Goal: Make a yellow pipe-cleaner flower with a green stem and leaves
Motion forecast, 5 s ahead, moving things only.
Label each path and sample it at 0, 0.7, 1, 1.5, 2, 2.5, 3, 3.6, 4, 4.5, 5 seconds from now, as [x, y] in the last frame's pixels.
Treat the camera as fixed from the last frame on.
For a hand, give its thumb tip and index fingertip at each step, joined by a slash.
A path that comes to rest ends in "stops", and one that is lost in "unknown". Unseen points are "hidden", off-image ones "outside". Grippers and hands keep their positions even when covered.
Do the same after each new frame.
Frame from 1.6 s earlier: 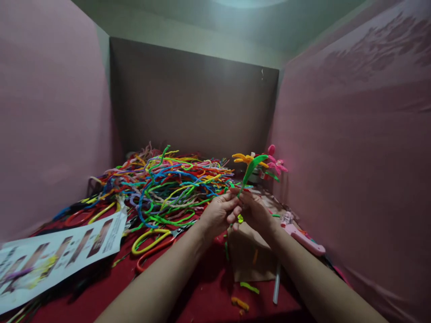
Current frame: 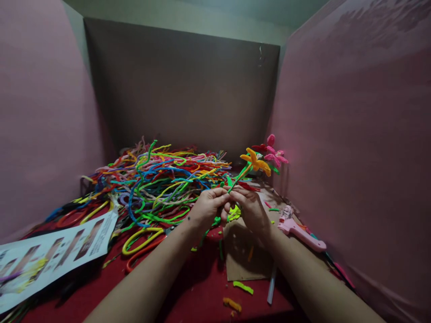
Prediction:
right hand: [233, 193]/[227, 200] [233, 191]/[236, 199] [234, 193]/[229, 193] [233, 192]/[231, 197] [233, 195]/[232, 198] [232, 195]/[230, 192] [232, 194]/[230, 196] [232, 194]/[227, 192] [234, 194]/[226, 190] [232, 196]/[227, 197] [234, 195]/[227, 190]

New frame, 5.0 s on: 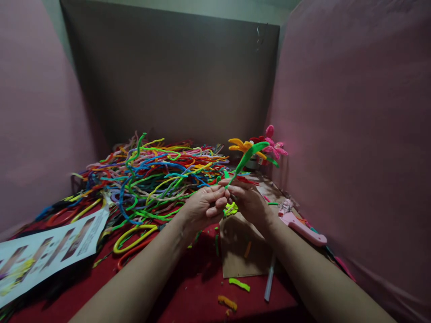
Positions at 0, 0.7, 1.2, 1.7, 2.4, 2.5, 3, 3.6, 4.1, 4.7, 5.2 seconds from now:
yellow pipe-cleaner flower with green leaf: [245, 157] [248, 160] [253, 160] [224, 168] [212, 167] [214, 170] [218, 168] [211, 169] [214, 174] [209, 171] [225, 165]
left hand: [227, 189]/[229, 194] [228, 188]/[228, 194] [224, 183]/[221, 191] [226, 193]/[219, 199] [226, 190]/[222, 194] [226, 190]/[223, 194] [227, 195]/[221, 197] [225, 192]/[226, 190] [225, 193]/[224, 198] [226, 193]/[219, 197] [226, 192]/[226, 192]
right hand: [229, 189]/[221, 185] [227, 188]/[217, 185] [227, 186]/[223, 192] [213, 206]/[208, 209] [218, 208]/[217, 216] [219, 209]/[214, 216] [216, 206]/[213, 215] [218, 208]/[211, 218] [221, 203]/[210, 222] [220, 202]/[213, 219] [223, 210]/[215, 215]

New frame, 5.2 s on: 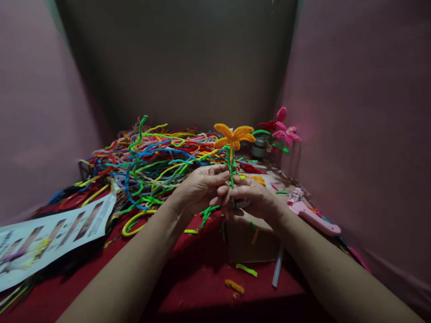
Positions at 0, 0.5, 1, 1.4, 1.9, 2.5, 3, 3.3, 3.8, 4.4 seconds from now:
yellow pipe-cleaner flower with green leaf: [232, 149] [228, 147] [214, 153] [216, 163] [216, 176] [214, 177] [218, 176] [216, 177] stops
scissors with red and yellow handles: [140, 223] [140, 223] [140, 223] [140, 223] [140, 223] [152, 232] [134, 269] [180, 284] [192, 294] [204, 275]
small metal thread bobbin: [241, 203] hidden hidden hidden hidden hidden [238, 207] [239, 207] [236, 208] [236, 210]
left hand: [234, 178]/[234, 178] [238, 178]/[229, 185] [223, 180]/[225, 182] [221, 189]/[222, 190] [207, 187]/[205, 192] [144, 228]/[146, 233] [159, 272]/[148, 270] [197, 279]/[208, 278] [210, 294]/[219, 316] [223, 272]/[227, 293]
right hand: [230, 196]/[222, 201] [222, 194]/[223, 204] [220, 199]/[220, 214] [223, 205]/[225, 215] [227, 207]/[230, 215] [228, 207]/[229, 216] [226, 202]/[227, 210] [226, 198]/[227, 207] [225, 202]/[225, 210] [225, 204]/[225, 213]

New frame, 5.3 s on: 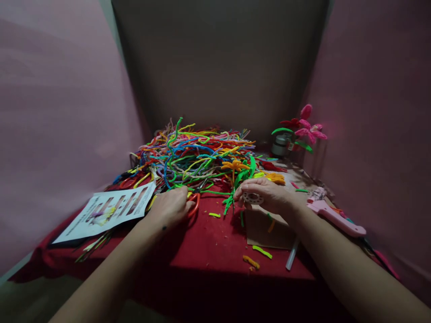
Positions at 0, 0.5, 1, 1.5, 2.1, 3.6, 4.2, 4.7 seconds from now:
yellow pipe-cleaner flower with green leaf: [236, 170] [236, 170] [236, 170] [236, 170] [236, 172] [235, 157] stops
scissors with red and yellow handles: [192, 203] [178, 198] stops
small metal thread bobbin: [253, 197] [243, 203] hidden hidden [256, 188] hidden hidden hidden
left hand: [196, 200]/[190, 200] [241, 191]/[237, 197] [236, 193]/[232, 199] [244, 186]/[236, 190] [249, 207]/[255, 206] [244, 178]/[236, 184] [246, 183]/[243, 190] [241, 175]/[235, 175]
right hand: [242, 188]/[238, 196] [242, 195]/[233, 200] [239, 199]/[233, 206] [242, 189]/[234, 180] [248, 179]/[242, 172] [241, 200]/[243, 204] [244, 196]/[242, 204] [239, 196]/[240, 203]

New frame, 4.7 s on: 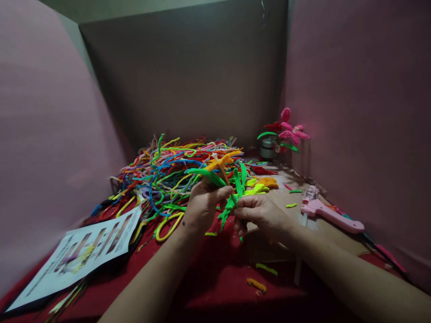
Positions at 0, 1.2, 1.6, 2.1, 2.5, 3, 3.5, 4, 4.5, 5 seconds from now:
yellow pipe-cleaner flower with green leaf: [221, 171] [236, 168] [250, 165] [230, 172] [235, 179] [240, 180] [242, 169] [226, 180] [223, 188] [223, 191]
small metal thread bobbin: hidden [258, 219] [258, 213] [251, 215] [250, 215] [249, 214] [255, 213] hidden hidden hidden
left hand: [233, 188]/[227, 188] [231, 197]/[242, 192] [212, 183]/[212, 171] [230, 185]/[230, 193] [231, 185]/[226, 197] [205, 175]/[204, 181] [217, 182]/[217, 183] [218, 182]/[209, 159] [224, 185]/[223, 169] [219, 186]/[223, 173]
right hand: [234, 212]/[236, 219] [238, 199]/[241, 210] [243, 190]/[244, 198] [230, 196]/[232, 201] [230, 201]/[232, 206] [234, 202]/[238, 207] [238, 193]/[238, 202] [234, 205]/[239, 217] [233, 214]/[244, 225] [231, 217]/[233, 227]

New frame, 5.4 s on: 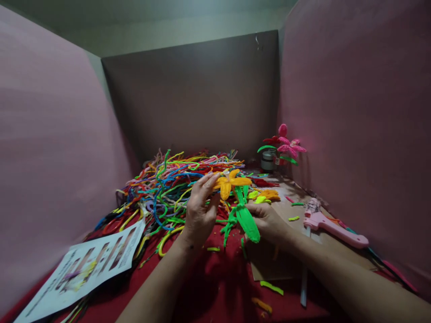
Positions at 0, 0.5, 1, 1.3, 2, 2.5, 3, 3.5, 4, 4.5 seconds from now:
yellow pipe-cleaner flower with green leaf: [233, 190] [235, 198] [239, 196] [242, 194] [235, 191] [238, 196] [243, 186] [246, 191] [242, 195] [248, 195]
left hand: [218, 195]/[220, 178] [217, 198]/[216, 194] [207, 192]/[207, 183] [219, 195]/[217, 186] [235, 206]/[240, 213] [239, 211]/[245, 223] [215, 193]/[214, 201] [244, 210]/[244, 206] [243, 210]/[243, 209] [241, 207]/[239, 205]
right hand: [237, 216]/[240, 227] [241, 214]/[240, 223] [242, 217]/[238, 223] [242, 219]/[239, 223] [245, 210]/[245, 219] [242, 213]/[238, 219] [244, 208]/[242, 211] [244, 208]/[240, 210] [243, 217]/[238, 203] [246, 211]/[241, 210]

